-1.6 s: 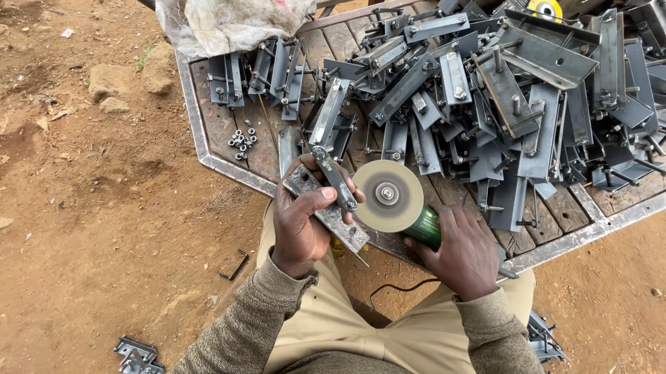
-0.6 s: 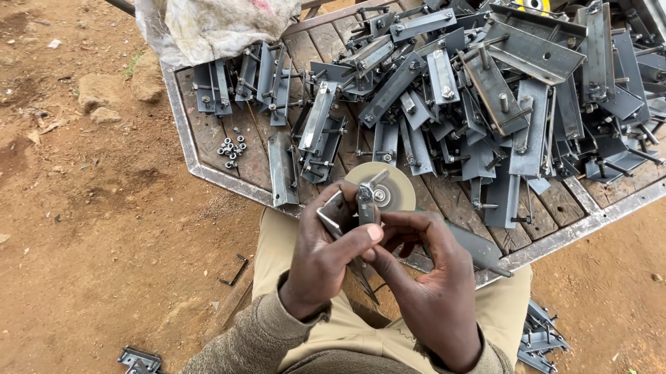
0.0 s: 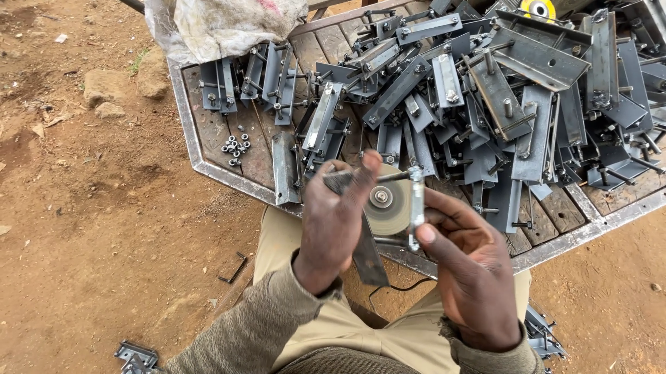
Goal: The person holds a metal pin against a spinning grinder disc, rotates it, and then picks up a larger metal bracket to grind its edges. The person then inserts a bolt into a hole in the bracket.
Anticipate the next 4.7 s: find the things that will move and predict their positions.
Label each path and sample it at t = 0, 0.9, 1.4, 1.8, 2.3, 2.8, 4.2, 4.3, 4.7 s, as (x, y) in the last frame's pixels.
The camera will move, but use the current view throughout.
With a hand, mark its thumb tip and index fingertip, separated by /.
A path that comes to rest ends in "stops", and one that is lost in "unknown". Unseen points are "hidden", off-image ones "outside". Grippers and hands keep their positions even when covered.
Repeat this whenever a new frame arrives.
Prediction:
steel angle bracket with holes: (362, 234) (349, 217) (344, 215) (344, 212) (349, 216) (357, 223) (223, 176) (224, 174) (230, 169)
flat steel bar with two welded bolts: (415, 208) (397, 244) (392, 241) (387, 243) (380, 246) (373, 227) (221, 184) (223, 181) (227, 177)
left hand: (370, 166)/(342, 167) (339, 150)/(331, 168) (337, 151)/(327, 170) (350, 176)/(329, 159) (351, 174)/(338, 171) (369, 201)/(369, 180) (189, 146)/(211, 147) (191, 144)/(214, 145) (199, 138)/(225, 140)
right hand: (423, 237)/(425, 192) (402, 266)/(405, 236) (397, 260)/(400, 233) (389, 260)/(395, 237) (383, 262)/(391, 242) (355, 256)/(364, 233) (260, 129)/(242, 130) (261, 135)/(247, 133) (265, 140)/(261, 138)

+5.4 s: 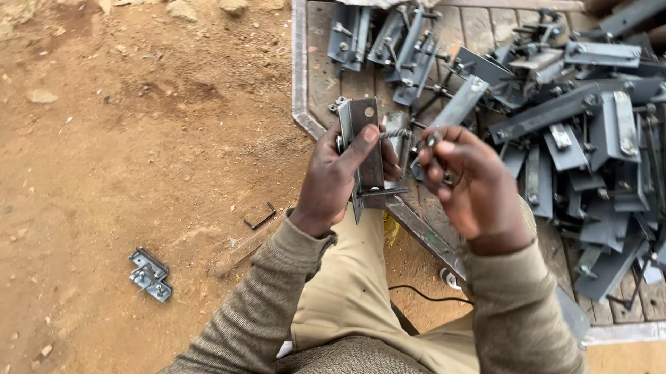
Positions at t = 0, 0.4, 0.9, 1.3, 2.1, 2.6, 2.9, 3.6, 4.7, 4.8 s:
steel angle bracket with holes: (363, 156) (436, 201) (498, 219) (490, 219) (488, 221) (460, 225) (456, 234) (480, 235) (496, 232) (496, 233)
flat steel bar with two welded bolts: (344, 156) (415, 198) hidden hidden hidden (451, 227) (453, 227) (457, 225) (475, 226) hidden
small steel hex nut: (432, 140) (488, 204) (538, 244) (511, 239) (507, 238) (475, 194) (485, 191) (519, 215) (540, 230) (541, 231)
small steel hex nut: (448, 179) hidden hidden hidden hidden (469, 311) (519, 285) (516, 289) (499, 282) (494, 280)
left hand: (375, 127)/(381, 129) (467, 191)/(461, 192) (535, 223)/(525, 221) (520, 221)/(514, 218) (518, 226)/(515, 222) (475, 216)/(480, 219) (469, 207)/(455, 194) (507, 223)/(486, 182) (510, 210)/(502, 211) (512, 206)/(503, 210)
right hand: (445, 145)/(429, 130) (482, 212)/(486, 193) (557, 227)/(525, 266) (514, 255)/(509, 256) (520, 259)/(516, 235) (474, 327)/(456, 282) (523, 292)/(508, 272) (507, 300)/(512, 272) (517, 298)/(511, 275) (503, 297)/(498, 286)

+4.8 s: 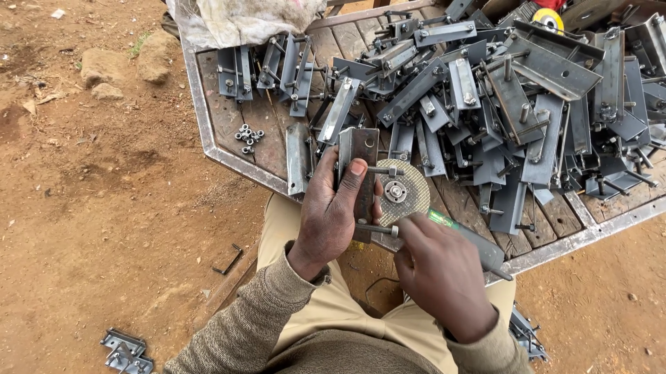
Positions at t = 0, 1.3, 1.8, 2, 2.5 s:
right hand: (407, 243)/(399, 235) (398, 225)/(390, 219) (397, 218)/(409, 246) (395, 227)/(395, 225) (395, 227)/(398, 233)

